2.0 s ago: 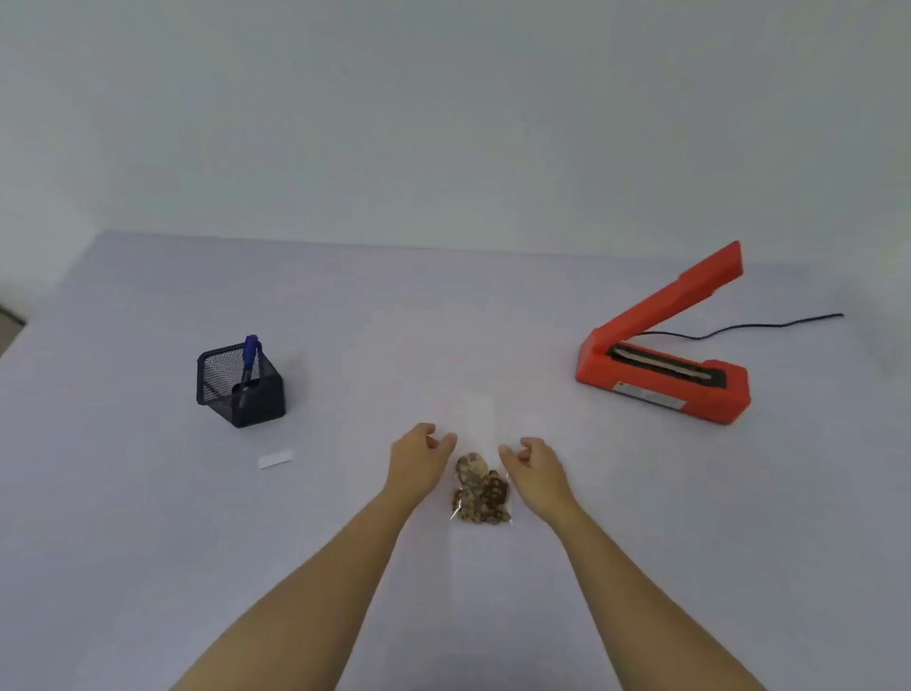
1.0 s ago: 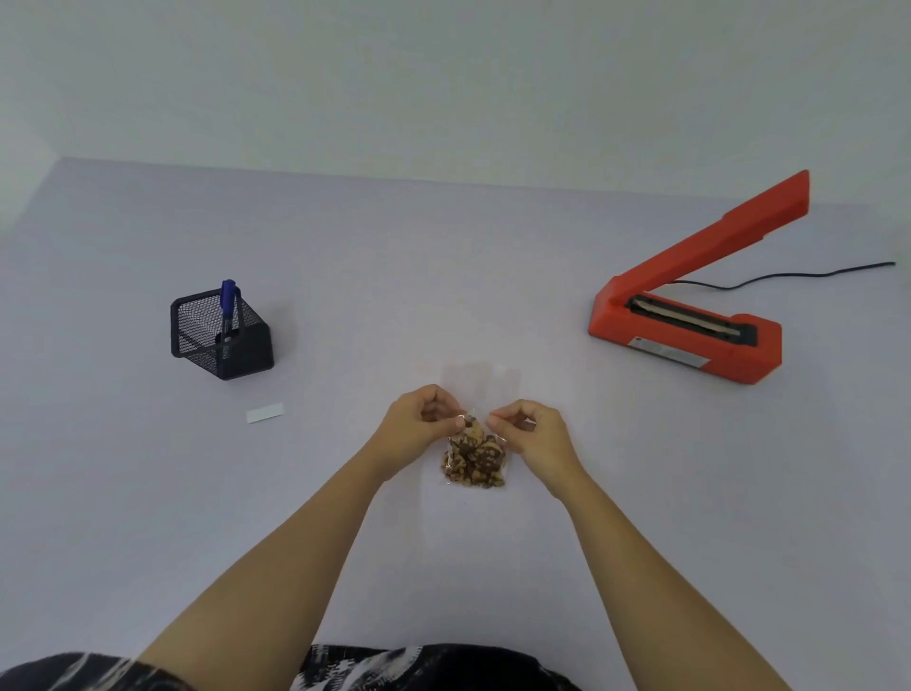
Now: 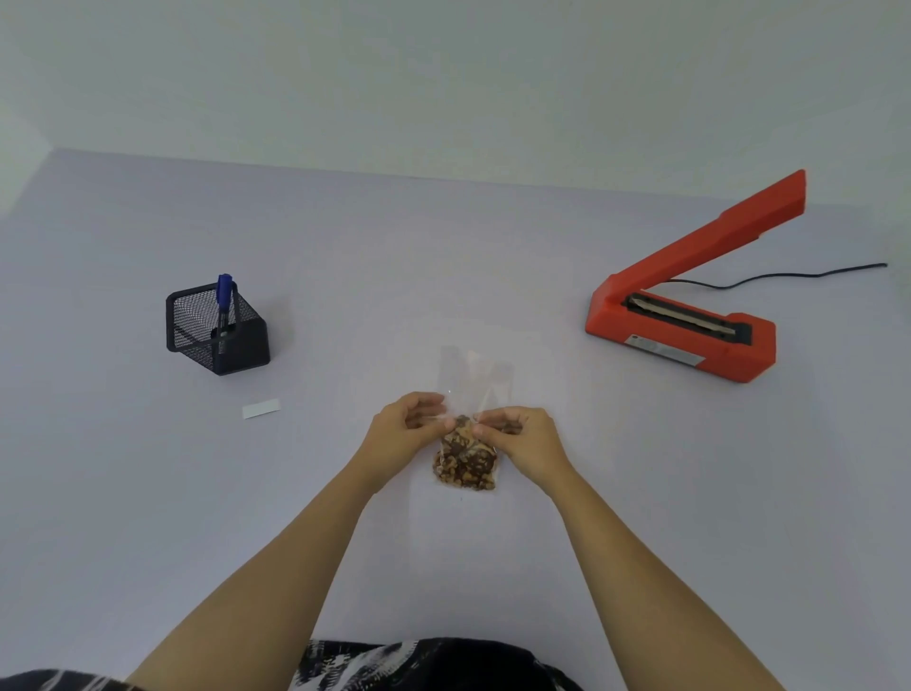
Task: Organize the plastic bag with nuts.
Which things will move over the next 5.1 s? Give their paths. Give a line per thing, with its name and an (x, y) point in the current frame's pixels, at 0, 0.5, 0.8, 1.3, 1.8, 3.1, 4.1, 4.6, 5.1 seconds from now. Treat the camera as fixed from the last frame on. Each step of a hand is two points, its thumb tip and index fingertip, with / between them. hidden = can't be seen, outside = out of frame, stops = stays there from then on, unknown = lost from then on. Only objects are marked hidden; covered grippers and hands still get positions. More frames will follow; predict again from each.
clear plastic bag of nuts: (468, 442) (468, 441) (467, 442) (466, 452) (467, 461) (474, 461) stops
left hand: (453, 423)/(445, 402) (442, 434)/(448, 432) (450, 426)/(457, 429) (454, 434)/(449, 429) (462, 438)/(460, 436) (451, 427)/(441, 409) (456, 419)/(458, 430) (450, 416)/(455, 417) (455, 419)/(460, 380)
right hand: (472, 431)/(475, 420) (478, 431)/(479, 421) (473, 432)/(476, 421) (466, 438)/(467, 429) (469, 438)/(470, 436) (499, 439)/(507, 416) (486, 427)/(482, 432) (494, 423)/(489, 424) (493, 425)/(495, 399)

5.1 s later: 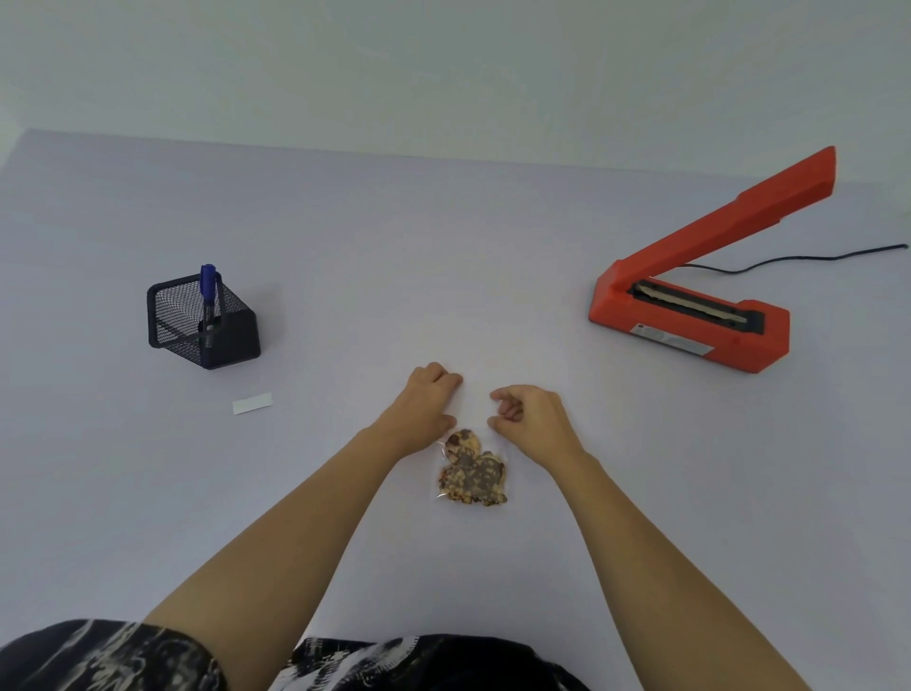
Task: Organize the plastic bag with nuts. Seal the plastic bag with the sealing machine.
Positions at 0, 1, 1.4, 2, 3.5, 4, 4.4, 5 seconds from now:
red heat sealing machine: (689, 316) (689, 316) (689, 316) (689, 316) (689, 316) (683, 334) (680, 393) (686, 391)
left hand: (453, 414)/(458, 373) (454, 413)/(462, 369) (444, 420)/(457, 410) (453, 416)/(459, 373) (557, 338)/(569, 300) (591, 326)/(609, 293) (581, 361)/(606, 322) (477, 399)/(434, 377)
right hand: (492, 420)/(494, 393) (490, 417)/(497, 362) (496, 420)/(482, 408) (493, 418)/(497, 373) (717, 358)/(755, 345) (721, 405)/(759, 380) (707, 492)/(769, 460) (703, 457)/(802, 445)

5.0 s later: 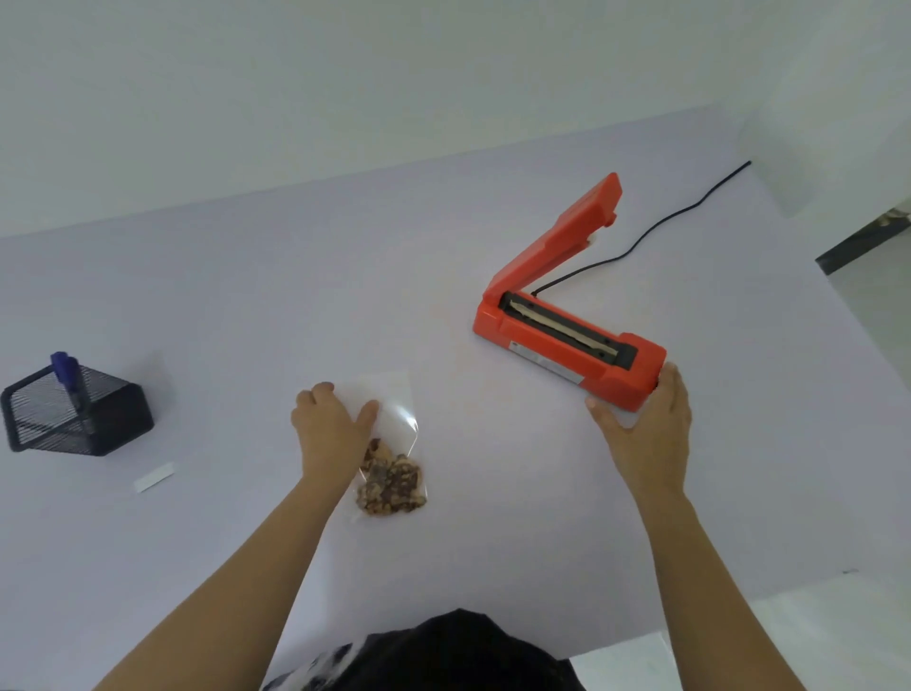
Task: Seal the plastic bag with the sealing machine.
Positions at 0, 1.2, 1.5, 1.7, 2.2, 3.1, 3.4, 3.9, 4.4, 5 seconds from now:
clear plastic bag of nuts: (389, 462) (523, 407) (539, 404) (539, 405) (536, 404) (532, 410) (532, 407) stops
left hand: (375, 406)/(331, 397) (525, 374)/(528, 379) (544, 362)/(548, 375) (547, 363)/(549, 378) (544, 361)/(543, 377) (540, 366)/(541, 381) (540, 364)/(539, 378) (531, 356)/(539, 374) stops
right hand: (590, 398)/(671, 362) (637, 375)/(671, 342) (634, 374)/(669, 343) (632, 376)/(666, 343) (678, 226)/(671, 171) (658, 315)/(644, 291) (648, 336)/(644, 311) (650, 345)/(645, 320) stops

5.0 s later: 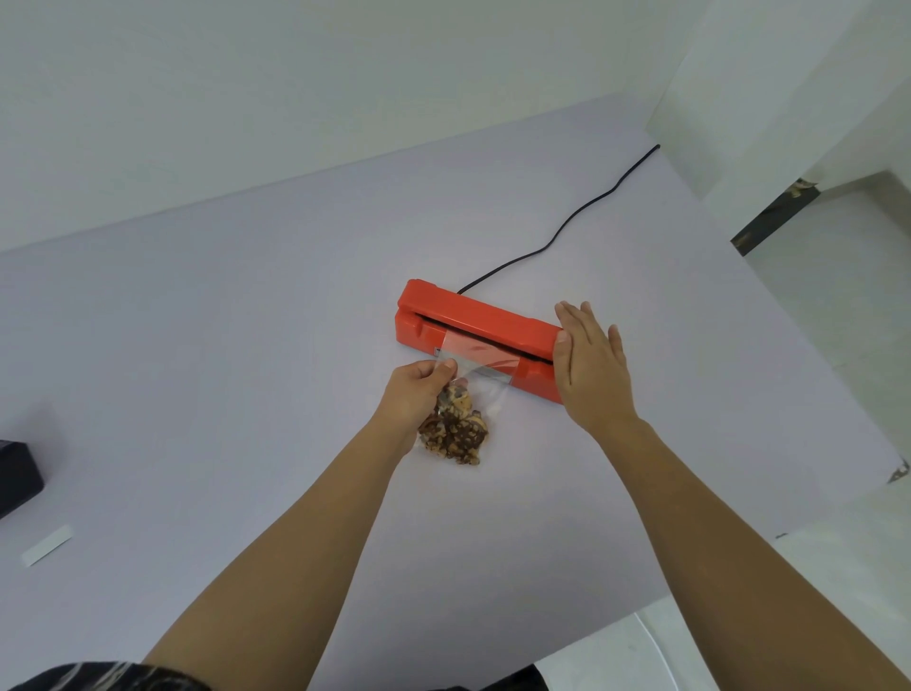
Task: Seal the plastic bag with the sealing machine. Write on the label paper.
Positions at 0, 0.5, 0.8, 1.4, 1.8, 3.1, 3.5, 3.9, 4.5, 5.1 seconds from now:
clear plastic bag of nuts: (463, 406) (463, 406) (462, 405) (464, 406) (469, 406) (399, 475) (317, 556) (314, 567) (303, 554) (303, 554)
red heat sealing machine: (480, 335) (480, 336) (490, 335) (487, 341) (483, 337) (508, 313) stops
left hand: (452, 359)/(462, 380) (452, 361)/(463, 379) (452, 360)/(462, 382) (453, 360)/(462, 381) (456, 341)/(455, 351) (364, 399)/(375, 419) (268, 500)/(284, 514) (270, 513)/(265, 514) (101, 547)/(104, 536) outside
right hand: (567, 333)/(563, 307) (561, 340)/(562, 303) (555, 312)/(578, 259) (515, 279)/(535, 241) (524, 389)/(560, 318) (478, 400)/(491, 367) (338, 485)/(337, 481) (333, 493)/(337, 480) (239, 448)/(244, 429) outside

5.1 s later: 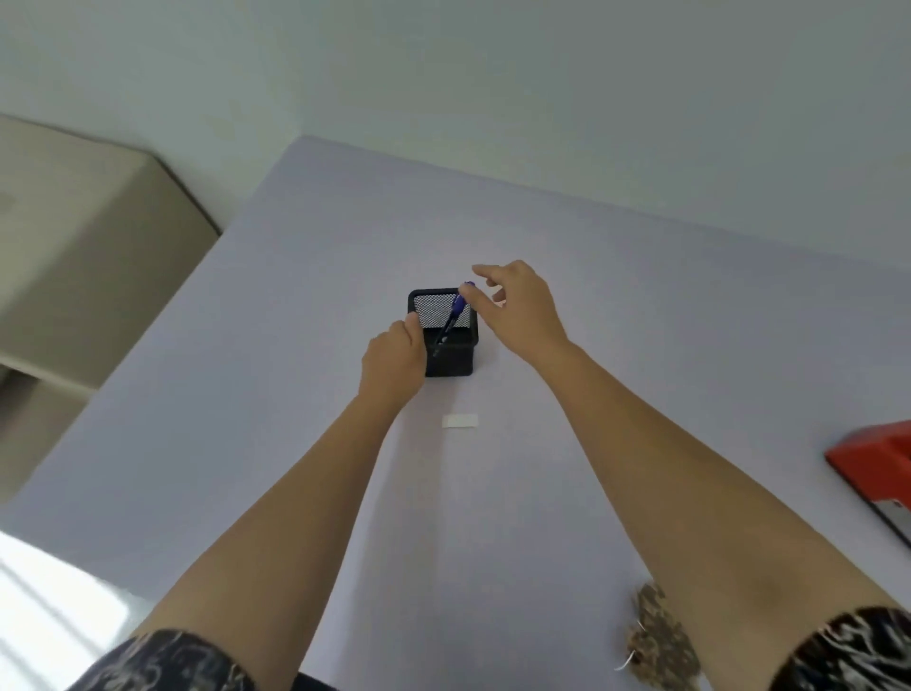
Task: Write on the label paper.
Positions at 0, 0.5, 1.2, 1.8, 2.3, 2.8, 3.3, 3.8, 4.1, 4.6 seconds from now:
blue marker pen: (453, 316) (477, 283) (676, 303) (766, 336) (655, 392) (559, 411) (545, 422) (548, 424) (554, 422) (548, 417)
small blue pen cap: hidden (447, 322) (611, 361) (609, 467) (477, 461) (375, 456) stops
small white label paper: (460, 420) (460, 420) (460, 420) (460, 420) (460, 420) (457, 420) (462, 422) (480, 424) (495, 412) (497, 420)
left hand: (413, 320)/(405, 332) (410, 309)/(402, 319) (613, 358)/(610, 379) (607, 469)/(631, 504) (381, 460)/(377, 462) (442, 453)/(443, 429) (451, 446)/(446, 423) (466, 432)/(463, 424) (484, 417)/(482, 414) (486, 416)/(479, 423)
right hand: (465, 286)/(473, 269) (511, 238)/(506, 232) (640, 280)/(626, 338) (734, 338)/(731, 361) (621, 367)/(601, 404) (515, 393)/(522, 416) (503, 400)/(510, 421) stops

